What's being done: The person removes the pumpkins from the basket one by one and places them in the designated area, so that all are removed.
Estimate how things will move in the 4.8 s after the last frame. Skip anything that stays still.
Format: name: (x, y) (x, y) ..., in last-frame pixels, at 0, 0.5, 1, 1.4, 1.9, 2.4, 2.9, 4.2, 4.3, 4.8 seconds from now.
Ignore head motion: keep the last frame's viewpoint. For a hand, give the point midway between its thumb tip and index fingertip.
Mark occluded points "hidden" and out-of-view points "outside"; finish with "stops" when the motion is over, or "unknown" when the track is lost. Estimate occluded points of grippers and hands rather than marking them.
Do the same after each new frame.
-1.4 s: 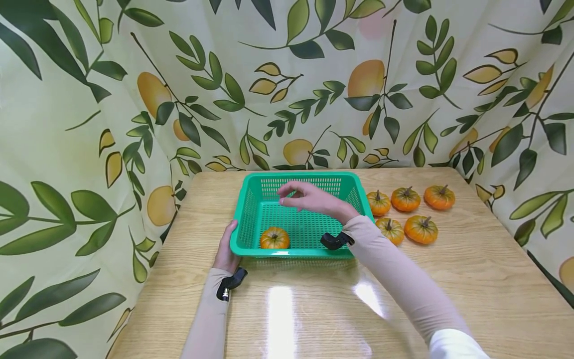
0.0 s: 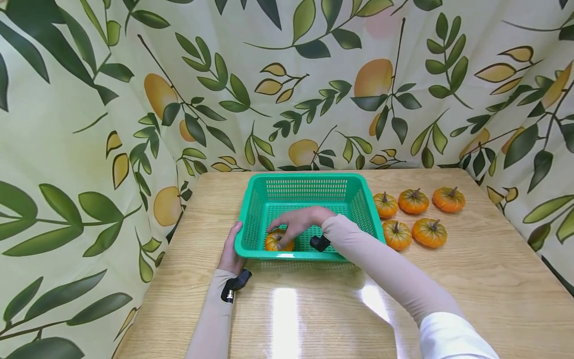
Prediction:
small orange pumpkin: (280, 241) (280, 238) (278, 237) (279, 229) (292, 218) (306, 202) (324, 190) (386, 177) (394, 176) (420, 183)
right hand: (273, 241) (273, 237) (272, 233) (273, 225) (287, 213) (303, 194) (322, 180) (391, 164) (400, 165) (428, 171)

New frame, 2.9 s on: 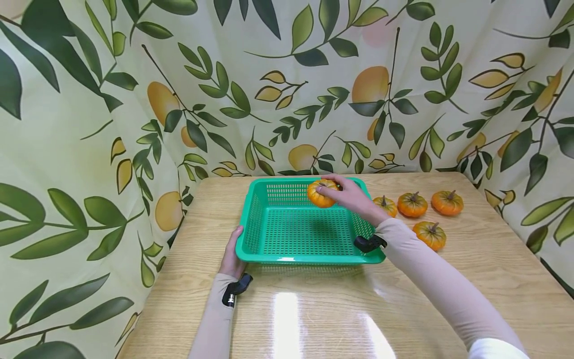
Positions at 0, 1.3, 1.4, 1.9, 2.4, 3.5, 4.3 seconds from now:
small orange pumpkin: (323, 193) (384, 180) (392, 179) (417, 186) (440, 191) (467, 215) (466, 226)
right hand: (322, 183) (389, 168) (397, 168) (424, 174) (447, 180) (477, 207) (482, 218)

